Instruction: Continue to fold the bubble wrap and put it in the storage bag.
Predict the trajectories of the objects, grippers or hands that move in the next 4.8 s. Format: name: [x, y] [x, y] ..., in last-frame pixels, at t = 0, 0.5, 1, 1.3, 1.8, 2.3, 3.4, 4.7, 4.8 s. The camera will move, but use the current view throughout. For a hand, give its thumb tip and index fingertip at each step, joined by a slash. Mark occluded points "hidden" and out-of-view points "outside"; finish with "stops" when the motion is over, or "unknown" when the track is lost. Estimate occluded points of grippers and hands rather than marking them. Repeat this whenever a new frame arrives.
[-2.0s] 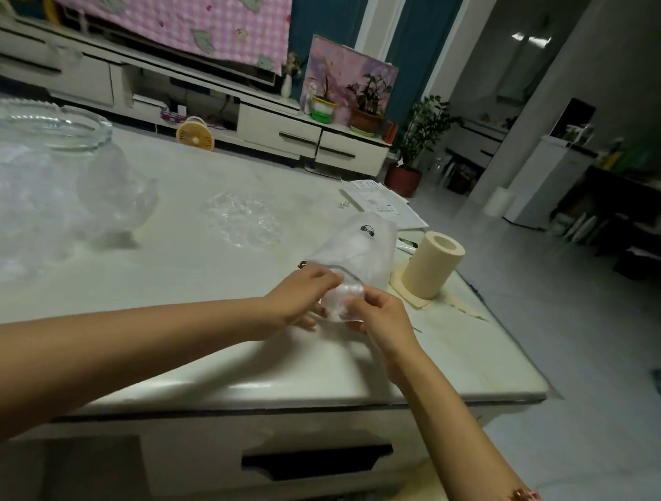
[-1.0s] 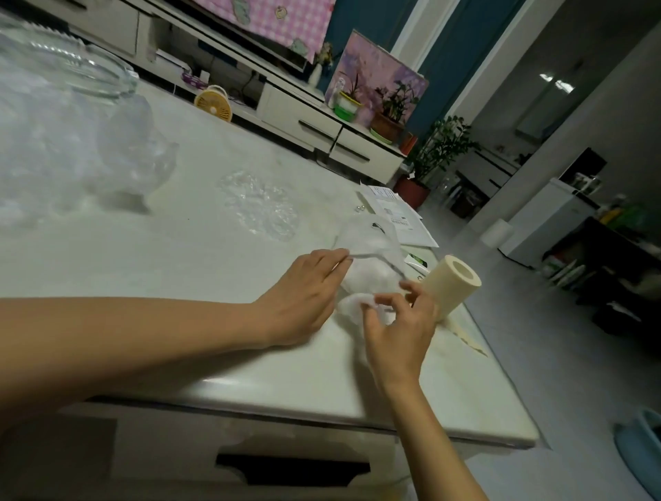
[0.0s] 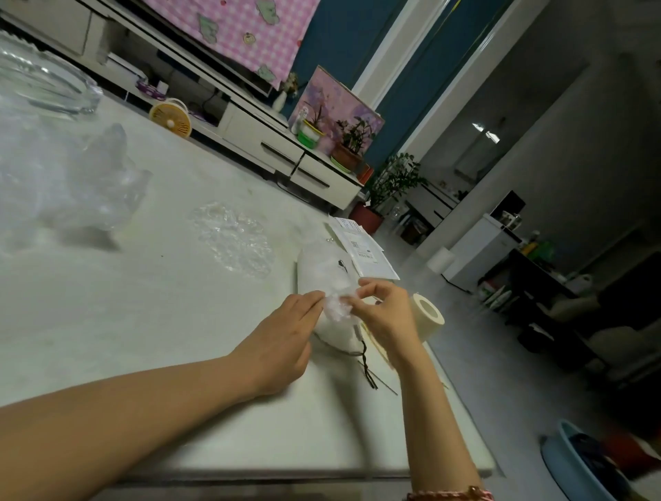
clear bubble wrap piece: [233, 239] [233, 239] [233, 239] [233, 239] [233, 245] [217, 341] [226, 346] [234, 352] [242, 345]
left hand: [299, 331]/[318, 300] [303, 330]/[327, 291] [301, 324]/[311, 312] [266, 311]/[267, 299] [233, 290]/[229, 297] [236, 252]/[231, 239] [201, 265]/[185, 260] [228, 322]/[218, 332] [238, 310]/[214, 334]
right hand: [339, 295]/[349, 302] [335, 306]/[346, 292] [329, 291]/[329, 280] [318, 299]/[331, 289] [307, 285]/[310, 266] [299, 346]/[276, 342] [300, 332]/[307, 323] [251, 375]/[251, 371] [265, 356]/[263, 359]

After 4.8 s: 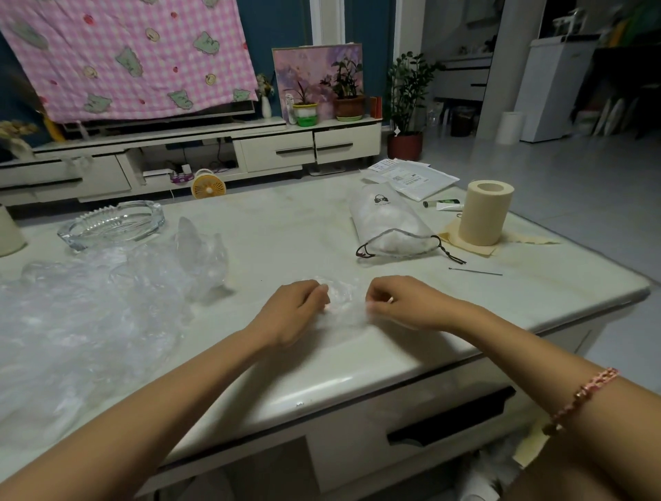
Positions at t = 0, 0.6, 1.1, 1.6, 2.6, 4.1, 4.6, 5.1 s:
clear bubble wrap piece: [344, 305] [341, 293] [348, 297] [347, 291] [355, 295] [328, 317] [323, 310] [321, 311]
left hand: [325, 284]/[322, 308] [311, 269]/[302, 299] [313, 274]/[295, 276] [320, 262]/[300, 272] [331, 259]/[329, 269] [345, 354]/[343, 339] [325, 321]/[307, 351] [331, 327]/[300, 299]
right hand: [365, 303]/[366, 306] [360, 276]/[389, 290] [381, 267]/[393, 273] [391, 262]/[388, 257] [343, 286]/[339, 289] [359, 361]/[344, 346] [336, 322]/[354, 329] [344, 348]/[330, 349]

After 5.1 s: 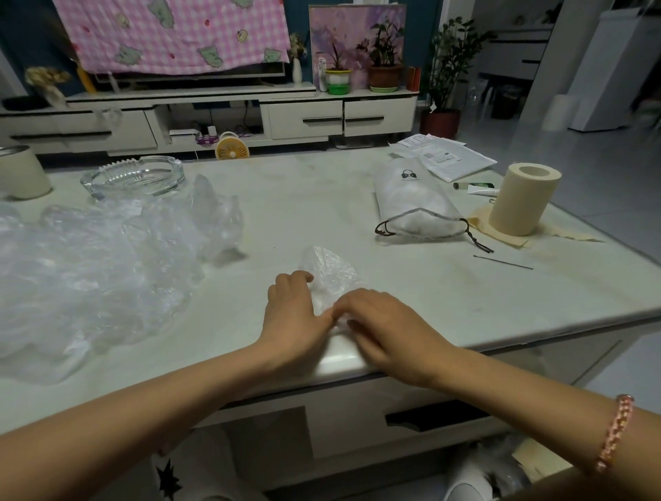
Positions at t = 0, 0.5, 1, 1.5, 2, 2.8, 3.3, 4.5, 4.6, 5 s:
clear bubble wrap piece: [332, 285] [335, 289] [333, 290] [341, 296] [350, 305] [345, 303] [356, 275] [370, 280] [364, 281] [376, 279]
left hand: [340, 303]/[311, 271] [329, 280]/[302, 270] [323, 265]/[323, 249] [334, 285]/[343, 256] [324, 293]/[335, 266] [334, 292]/[335, 292] [348, 270]/[336, 266] [350, 272]/[359, 260] [345, 270]/[356, 253] [351, 264]/[378, 254]
right hand: [352, 326]/[337, 325] [333, 324]/[327, 323] [344, 293]/[333, 287] [348, 296]/[334, 300] [338, 259]/[341, 263] [344, 305]/[347, 289] [348, 275]/[345, 268] [355, 267]/[351, 269] [363, 282]/[359, 279] [375, 288]/[377, 287]

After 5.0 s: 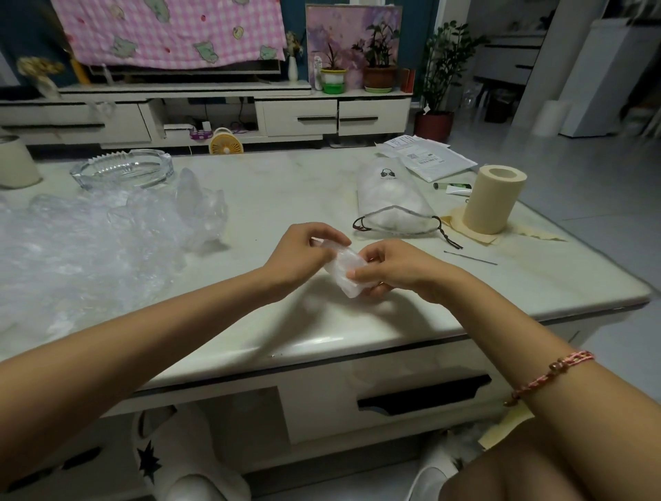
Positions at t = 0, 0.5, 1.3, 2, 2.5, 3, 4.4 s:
white drawstring storage bag: [393, 198] [393, 198] [400, 193] [404, 189] [377, 178] [367, 180] [352, 189]
clear bubble wrap piece: [347, 269] [386, 244] [419, 230] [410, 215] hidden hidden hidden
left hand: [325, 255]/[349, 245] [386, 220]/[399, 241] [400, 217]/[391, 209] [390, 200]/[389, 201] [372, 204]/[379, 202] [238, 235]/[251, 228] [350, 295]/[337, 240]
right hand: [346, 278]/[348, 276] [378, 248]/[376, 237] [424, 241]/[429, 231] [415, 208]/[419, 206] [391, 183]/[393, 173] [329, 187]/[333, 171] [390, 240]/[382, 231]

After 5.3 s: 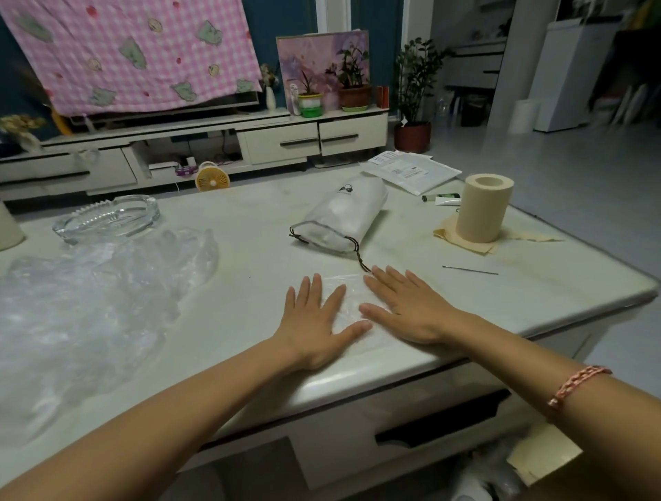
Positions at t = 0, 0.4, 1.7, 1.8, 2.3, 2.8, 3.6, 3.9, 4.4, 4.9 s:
clear bubble wrap piece: [354, 313] [364, 308] [354, 292] [356, 293] [376, 314] [362, 297] [355, 309] [326, 288] [312, 272] [334, 280]
left hand: [364, 322]/[343, 282] [363, 315]/[350, 288] [317, 270]/[295, 270] [318, 271]/[299, 282] [353, 256]/[326, 269] [334, 246]/[333, 265] [346, 262]/[362, 270] [320, 259]/[327, 268] [330, 275]/[322, 268] [344, 258]/[345, 260]
right hand: [361, 306]/[361, 271] [378, 280]/[374, 274] [384, 260]/[400, 264] [393, 259]/[403, 261] [336, 284]/[324, 269] [338, 269]/[339, 276] [370, 270]/[340, 267] [371, 265]/[341, 224] [307, 283]/[325, 296] [330, 280]/[338, 298]

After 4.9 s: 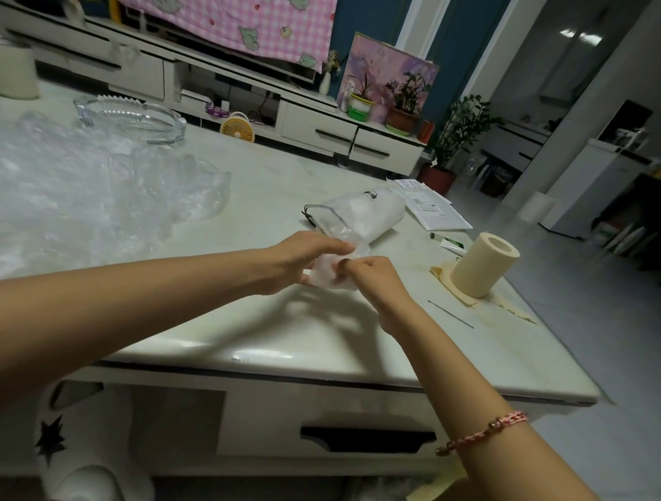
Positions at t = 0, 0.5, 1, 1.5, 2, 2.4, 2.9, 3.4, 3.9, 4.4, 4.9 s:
white drawstring storage bag: [359, 216] [359, 216] [359, 216] [359, 216] [359, 216] [359, 216] [359, 216] [359, 216] [386, 232] [369, 231] [361, 216]
clear bubble wrap piece: [335, 267] [340, 259] [340, 263] [325, 265] [337, 277] [341, 256] [357, 251] [380, 267] [378, 251] hidden hidden
left hand: [354, 251]/[353, 253] [335, 251]/[334, 249] [312, 259]/[330, 249] [332, 242]/[327, 246] [322, 243]/[341, 240] [331, 250]/[349, 256] [354, 259]/[370, 258] [321, 233]/[332, 207] [364, 223]/[376, 224] [380, 259]/[388, 254] [237, 217]/[220, 202]
right hand: [331, 265]/[331, 285] [336, 261]/[333, 246] [355, 246]/[338, 255] [337, 276]/[335, 264] [334, 285]/[336, 281] [338, 261]/[337, 251] [357, 252]/[366, 245] [385, 264]/[389, 255] [381, 244]/[386, 245] [391, 255]/[393, 242] [339, 232]/[340, 217]

